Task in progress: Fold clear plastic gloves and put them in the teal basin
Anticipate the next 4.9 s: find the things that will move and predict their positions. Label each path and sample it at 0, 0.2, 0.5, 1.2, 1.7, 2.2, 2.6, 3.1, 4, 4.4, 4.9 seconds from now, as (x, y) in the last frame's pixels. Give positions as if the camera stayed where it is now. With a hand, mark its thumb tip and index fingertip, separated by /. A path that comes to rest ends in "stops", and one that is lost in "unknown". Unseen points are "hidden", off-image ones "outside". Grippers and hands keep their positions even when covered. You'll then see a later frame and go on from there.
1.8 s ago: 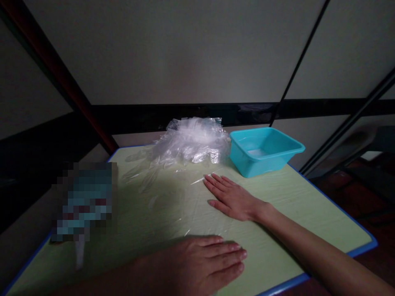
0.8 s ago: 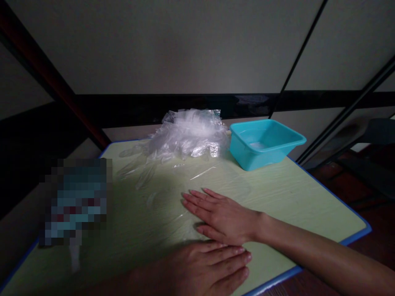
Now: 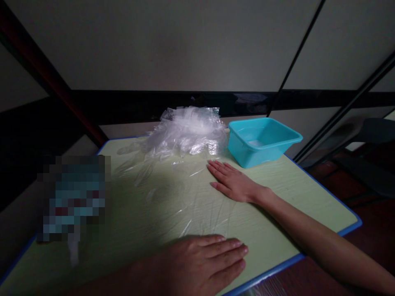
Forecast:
right hand: (211, 186)/(206, 167) (203, 201)/(191, 181) (197, 222)/(183, 198) (206, 194)/(196, 174) (201, 206)/(192, 182) (209, 216)/(194, 185) (215, 235)/(192, 195) (215, 221)/(199, 186) (208, 203)/(197, 179) (211, 195)/(202, 172) (211, 191)/(201, 171)

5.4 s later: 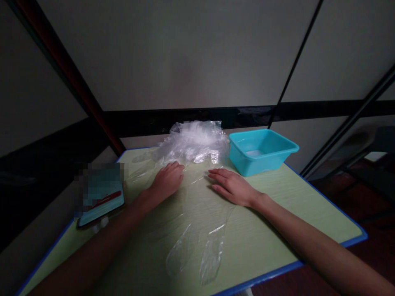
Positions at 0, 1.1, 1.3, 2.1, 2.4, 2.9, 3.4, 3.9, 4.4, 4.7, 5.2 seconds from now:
clear plastic glove: (201, 212) (200, 212) (200, 211) (176, 179) (161, 136) (168, 164) (170, 142) (173, 154) (199, 228) (201, 237) (197, 221)
left hand: (182, 174)/(184, 173) (178, 168)/(181, 174) (176, 167)/(179, 173) (145, 145)/(150, 149) (115, 114)/(121, 118) (121, 121)/(126, 124) (130, 113)/(135, 116) (125, 150)/(130, 154) unknown
right hand: (212, 188)/(206, 178) (222, 177)/(218, 172) (220, 177)/(216, 170) (203, 150)/(194, 138) (197, 126)/(185, 110) (198, 136)/(185, 120) (198, 131)/(179, 112) (208, 155)/(190, 148) (255, 250)/(237, 260) (274, 286)/(252, 281) (280, 259)/(259, 249)

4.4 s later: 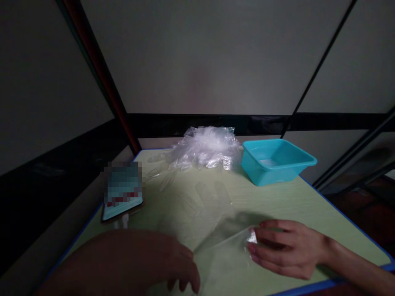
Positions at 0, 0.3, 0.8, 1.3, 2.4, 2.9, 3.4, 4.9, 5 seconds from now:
clear plastic glove: (213, 234) (216, 244) (212, 227) stops
right hand: (272, 264)/(254, 272) outside (301, 277)/(275, 264) (233, 203)/(222, 187) (210, 204)/(204, 187) (208, 206)/(204, 188) (211, 207)/(211, 185) (205, 233)/(199, 206) (209, 234)/(204, 204)

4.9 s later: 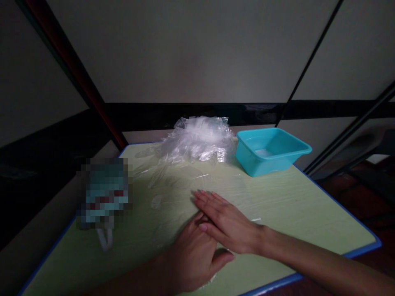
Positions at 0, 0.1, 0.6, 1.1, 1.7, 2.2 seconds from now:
left hand: (231, 256)/(234, 220) (232, 262)/(234, 214) (233, 274)/(229, 215) (224, 286)/(237, 230) (197, 217)/(199, 192) (185, 210)/(185, 189)
right hand: (199, 230)/(192, 202) (203, 231)/(197, 199) (230, 227)/(223, 195) unknown

